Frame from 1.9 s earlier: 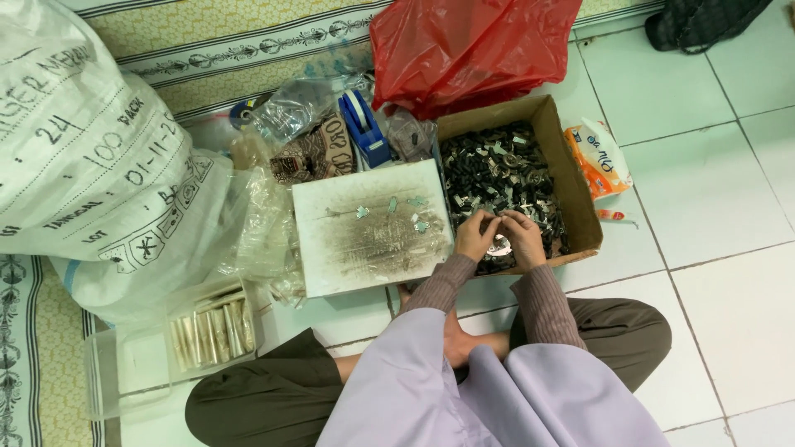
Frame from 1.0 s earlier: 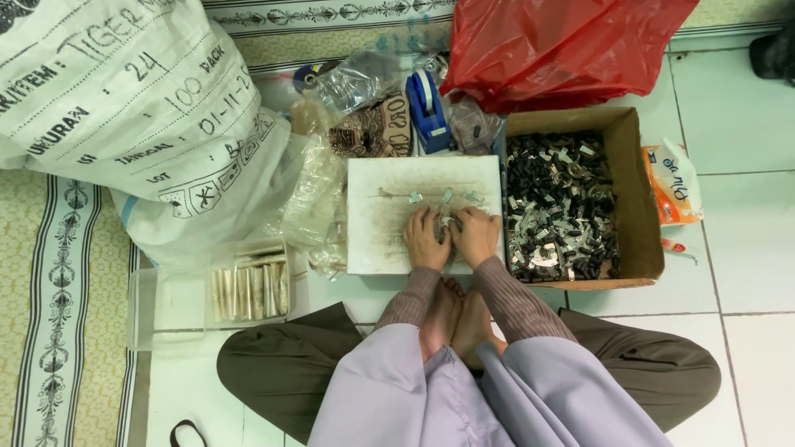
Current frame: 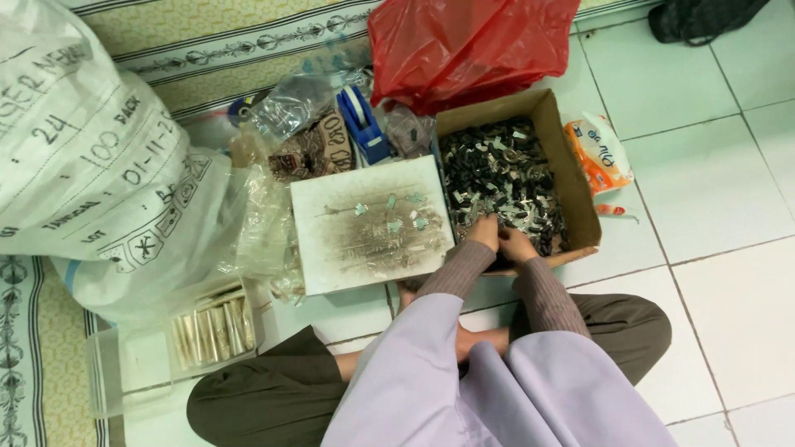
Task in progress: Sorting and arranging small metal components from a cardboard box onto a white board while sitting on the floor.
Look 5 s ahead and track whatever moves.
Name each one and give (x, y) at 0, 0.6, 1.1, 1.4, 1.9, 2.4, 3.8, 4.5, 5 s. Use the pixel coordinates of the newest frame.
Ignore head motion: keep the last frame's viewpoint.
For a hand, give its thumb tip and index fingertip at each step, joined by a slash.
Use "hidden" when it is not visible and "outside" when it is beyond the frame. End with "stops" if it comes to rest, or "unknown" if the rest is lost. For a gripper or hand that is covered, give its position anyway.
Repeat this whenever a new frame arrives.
small silver metal clip: hidden hidden hidden hidden hidden (490, 222) (499, 216) (504, 220) (509, 225)
left hand: (492, 232)/(493, 217) (474, 247)/(476, 249) (474, 246)/(478, 254) (482, 238)/(482, 239) (487, 229)/(485, 225) (488, 225)/(486, 216) (498, 211)/(498, 200) (504, 216)/(506, 223) (504, 221)/(503, 219)
right hand: (493, 239)/(495, 234) (490, 254)/(495, 237) (488, 255)/(491, 245) (488, 253)/(493, 243) (485, 247)/(489, 247) (501, 222)/(502, 218) (509, 218)/(511, 212) (514, 216)/(518, 213) (527, 215)/(530, 211)

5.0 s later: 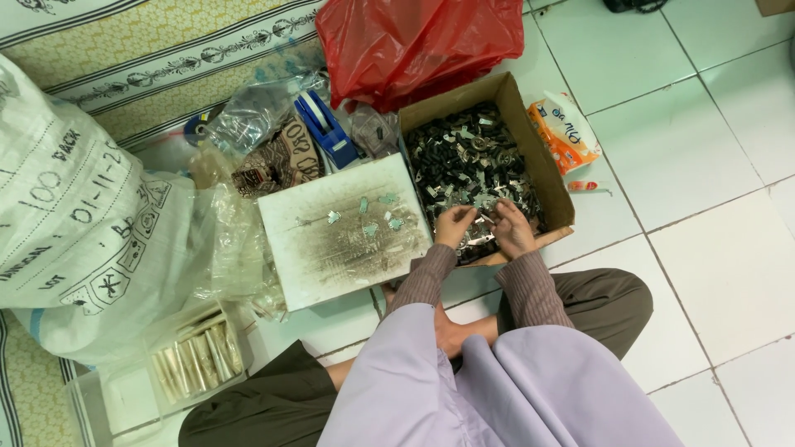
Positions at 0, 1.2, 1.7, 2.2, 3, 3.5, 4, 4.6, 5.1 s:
small silver metal clip: (483, 212) (349, 249) (337, 250) (335, 243) (338, 234) stops
small silver metal clip: hidden hidden hidden hidden hidden hidden (466, 216) (469, 205) (476, 203)
left hand: (476, 210)/(474, 209) (341, 253)/(334, 257) (337, 250)/(336, 252) (339, 249)/(323, 246) (476, 227)/(470, 216) (455, 233)/(452, 224) (459, 231)/(457, 232) (462, 209)/(466, 202) (476, 205)/(473, 200)
right hand: (496, 203)/(499, 198) (365, 249)/(364, 244) (345, 250)/(345, 246) (345, 247)/(347, 241) (463, 238)/(467, 226) (466, 241)/(473, 226) (464, 220)/(471, 212) (482, 195)/(480, 196) (484, 199)/(483, 195)

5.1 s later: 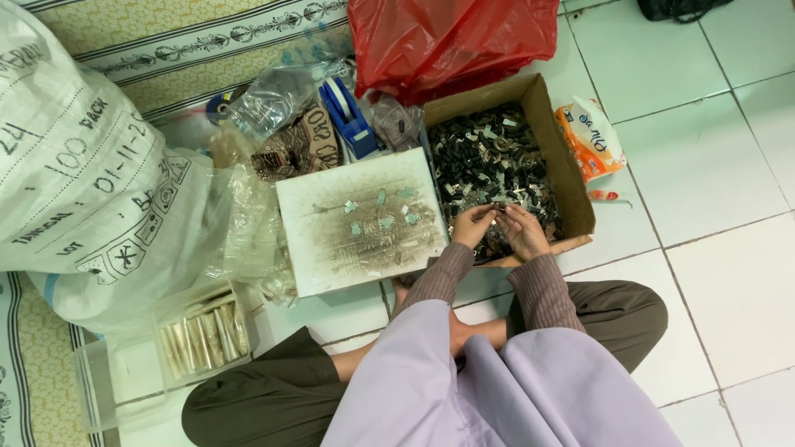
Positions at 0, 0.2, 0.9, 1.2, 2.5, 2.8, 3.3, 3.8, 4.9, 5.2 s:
small silver metal clip: (497, 210) (496, 210) (496, 210) (493, 205) (430, 247) (425, 248) (426, 247) hidden (418, 234) (418, 234)
left hand: (497, 212)/(494, 206) (495, 208)/(492, 206) (488, 211)/(488, 212) (487, 209)/(485, 209) (417, 249)/(407, 253) (418, 250)/(405, 256) (416, 250)/(405, 252) (444, 233)/(436, 234) (474, 240)/(471, 227) (475, 245)/(472, 227)
right hand: (507, 207)/(506, 203) (504, 208)/(506, 204) (511, 206)/(514, 198) (500, 208)/(503, 203) (443, 247)/(442, 244) (433, 253)/(432, 250) (425, 254)/(432, 243) (472, 221)/(478, 215) (482, 241)/(488, 229) (481, 245)/(483, 227)

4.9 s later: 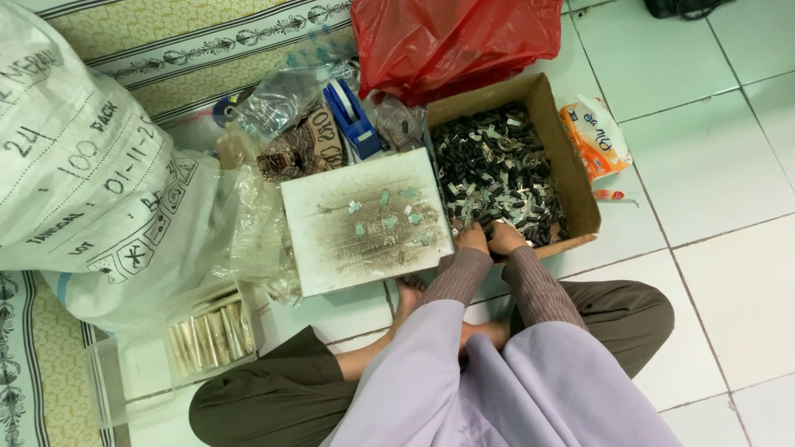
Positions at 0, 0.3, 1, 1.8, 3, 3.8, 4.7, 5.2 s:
small silver metal clip: hidden hidden (491, 220) (498, 207) (502, 208) (498, 211) (420, 243) (412, 248)
left hand: (477, 243)/(473, 230) (478, 248)/(474, 230) (484, 237)/(477, 222) (483, 209)/(480, 207) (495, 211)/(493, 206) (498, 214)/(493, 212) (401, 253)/(391, 248) (401, 260)/(394, 252)
right hand: (484, 243)/(490, 232) (483, 248)/(485, 230) (491, 229)/(494, 216) (508, 207)/(513, 193) (509, 202)/(507, 199) (498, 209)/(495, 205) (425, 247)/(422, 242) (405, 254)/(408, 250)

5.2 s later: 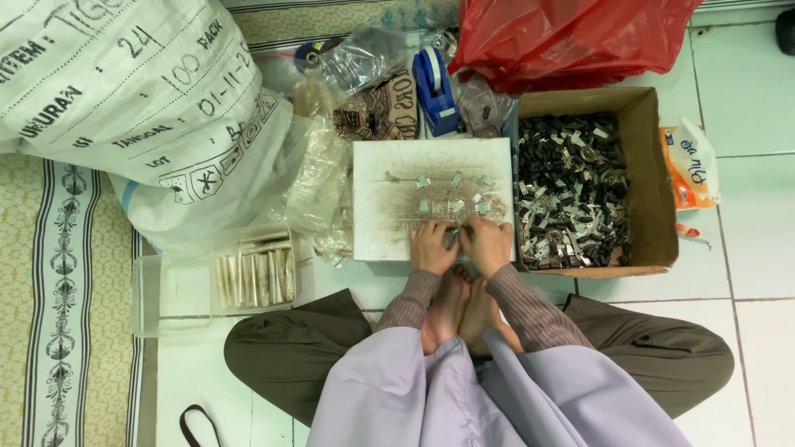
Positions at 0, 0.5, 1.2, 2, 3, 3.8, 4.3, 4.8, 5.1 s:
small silver metal clip: (458, 228) (457, 226) (446, 217) stops
left hand: (456, 236)/(452, 226) (454, 232)/(449, 224) (551, 226)/(554, 205) (523, 244)/(523, 224) (556, 216)/(550, 204) (562, 196)/(549, 187) (562, 219)/(545, 190) (531, 234)/(531, 218) (532, 231)/(533, 219)
right hand: (463, 231)/(466, 228) (467, 228)/(468, 225) (545, 226)/(552, 217) (541, 243)/(545, 237) (556, 215)/(555, 209) (550, 217)/(556, 205) (569, 202)/(570, 200) (587, 203)/(594, 195) (587, 202)/(591, 196)

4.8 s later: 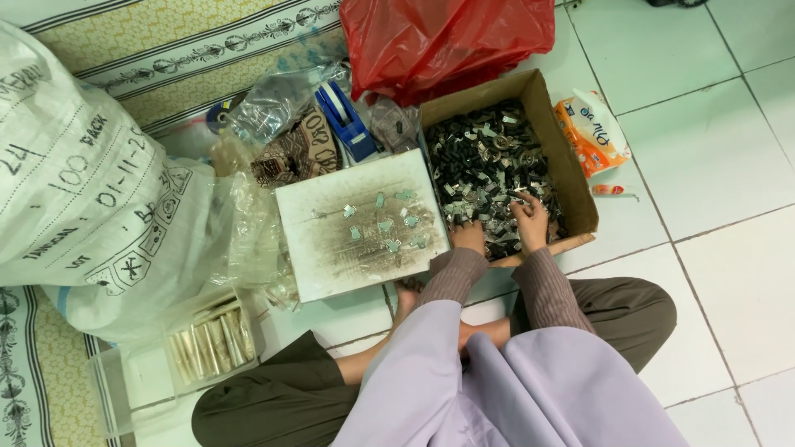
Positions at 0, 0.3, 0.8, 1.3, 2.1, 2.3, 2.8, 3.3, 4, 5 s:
left hand: (477, 241)/(473, 226) (476, 239)/(474, 227) (493, 220)/(474, 202) (479, 230)/(484, 213) (478, 225)/(477, 222) (477, 226)/(478, 222) (487, 204)/(475, 200) (488, 199)/(478, 194) (484, 197)/(484, 195) (487, 206)/(489, 200)
right hand: (513, 203)/(519, 194) (512, 202)/(516, 195) (513, 202)/(516, 195) (505, 209)/(508, 201) (497, 217)/(497, 210) (499, 215)/(498, 207) (514, 203)/(517, 197) (498, 208)/(502, 198) (504, 201)/(504, 196) (497, 204)/(493, 197)

